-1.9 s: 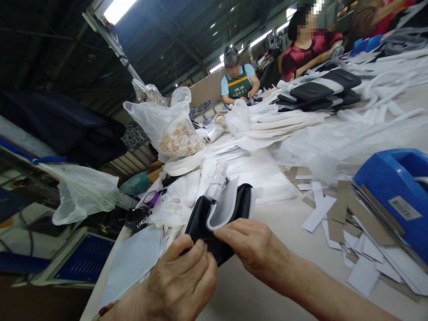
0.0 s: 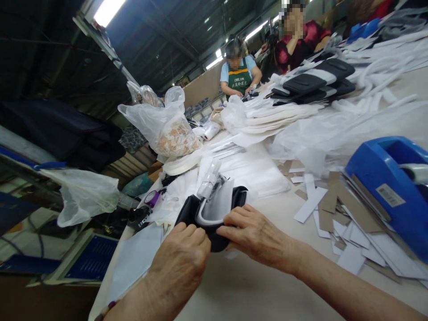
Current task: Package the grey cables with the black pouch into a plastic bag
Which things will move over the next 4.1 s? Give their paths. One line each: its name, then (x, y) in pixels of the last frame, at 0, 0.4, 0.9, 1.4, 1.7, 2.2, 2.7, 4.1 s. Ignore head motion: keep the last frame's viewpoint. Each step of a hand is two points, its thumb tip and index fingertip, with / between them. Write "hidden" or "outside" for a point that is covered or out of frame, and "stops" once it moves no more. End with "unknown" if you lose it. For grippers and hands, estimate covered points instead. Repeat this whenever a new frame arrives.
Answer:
black pouch with coiled grey cables: (211, 217) (210, 220) (210, 224) (210, 234) (215, 240) (236, 250) (229, 252) (232, 255)
left hand: (197, 241)/(206, 255) (198, 250)/(208, 258) (197, 255)/(206, 263) (226, 273)/(228, 277) (244, 278)/(252, 269) (332, 307)/(323, 307) (270, 278)/(290, 277) (206, 234)/(207, 236)
right hand: (224, 238)/(222, 236) (225, 231)/(231, 243) (233, 236)/(236, 244) (246, 233)/(249, 243) (254, 235)/(255, 241) (281, 222)/(269, 218) (243, 255)/(232, 228) (267, 256)/(244, 236)

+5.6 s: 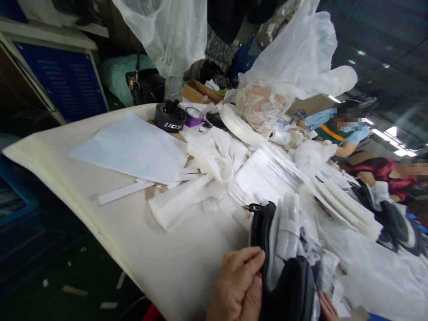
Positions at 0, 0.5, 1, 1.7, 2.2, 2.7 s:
black pouch with coiled grey cables: (284, 272) (288, 290) outside outside (299, 318) (302, 317)
left hand: (260, 279)/(268, 255) (265, 300)/(274, 282) (281, 314)/(279, 289) (285, 304)/(273, 314) (263, 290)/(267, 312) (275, 300)/(278, 317)

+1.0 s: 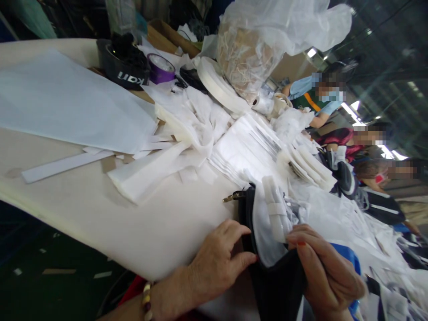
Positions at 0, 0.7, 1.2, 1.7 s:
black pouch with coiled grey cables: (274, 263) (272, 263) (270, 255) (273, 255)
left hand: (255, 256)/(254, 237) (258, 249)/(249, 257) (240, 241)/(244, 256) (250, 247)/(252, 259)

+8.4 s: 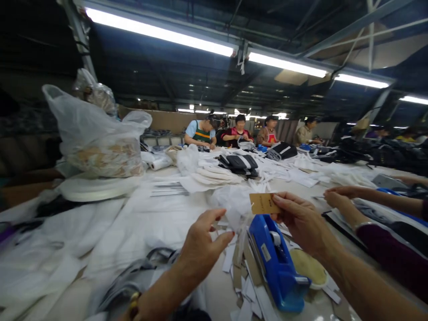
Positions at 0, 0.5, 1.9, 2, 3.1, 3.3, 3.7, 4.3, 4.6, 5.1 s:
brown and white hang tags on string: (263, 203) (236, 223) (241, 235) (242, 249) (206, 315) (208, 313) (208, 304) outside outside (199, 256)
left hand: (228, 234)/(227, 215) (215, 272)/(216, 261) (203, 270)/(202, 272) (190, 258)/(187, 260) (206, 262)/(199, 267) (203, 260)/(197, 263) (194, 259)/(191, 269) (181, 266)/(174, 285) (180, 282)/(186, 298) (165, 241)/(170, 240)
right hand: (272, 197)/(272, 201) (240, 215)/(243, 217) (247, 232)/(250, 231) (249, 245)/(252, 243) (211, 294)/(197, 297) (215, 296)/(203, 297) (215, 301)/(211, 295) (213, 305)/(220, 296) (173, 304)/(175, 258) (191, 224)/(191, 231)

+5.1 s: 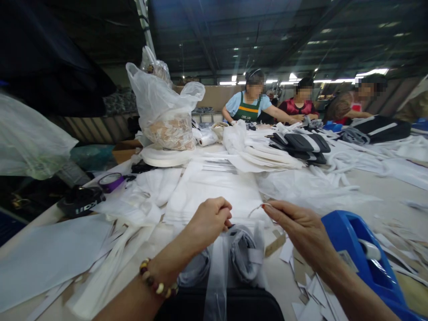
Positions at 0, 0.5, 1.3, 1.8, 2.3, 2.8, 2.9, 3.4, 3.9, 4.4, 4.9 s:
black pouch with coiled grey cables: (217, 285) (223, 259) (221, 247) (215, 249) (215, 252) (215, 254) stops
left hand: (231, 216)/(236, 217) (230, 226)/(232, 222) (229, 229)/(230, 220) (228, 222)/(228, 220) (223, 220)/(227, 220) (228, 228)/(230, 223) (228, 227)/(229, 223) (221, 227)/(226, 219) (217, 223)/(224, 217) (215, 226)/(223, 220) (215, 227)/(222, 227)
right hand: (264, 208)/(259, 214) (238, 212)/(240, 219) (234, 219)/(243, 222) (225, 208)/(225, 218) (231, 224)/(234, 228) (231, 224)/(238, 226) (232, 224)/(238, 226) (234, 221)/(231, 224) (227, 222)/(223, 227) stops

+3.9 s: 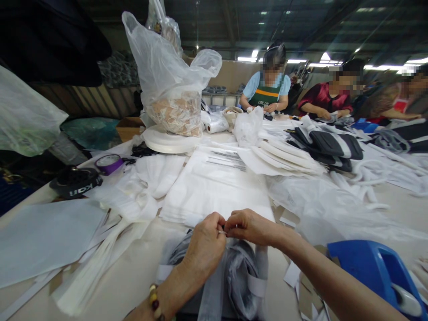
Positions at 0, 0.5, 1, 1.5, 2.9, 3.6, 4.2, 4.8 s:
left hand: (218, 236)/(227, 230) (215, 237)/(226, 232) (215, 239)/(224, 240) (221, 237)/(225, 239) (232, 232)/(231, 235) (227, 233)/(223, 236) (222, 247)/(219, 243) (234, 277)/(240, 261)
right hand: (230, 235)/(224, 239) (230, 235)/(224, 239) (233, 236)/(225, 239) (232, 238)/(227, 240) (248, 218)/(243, 220) (240, 243)/(237, 237) (240, 245)/(236, 237) (234, 241)/(232, 233)

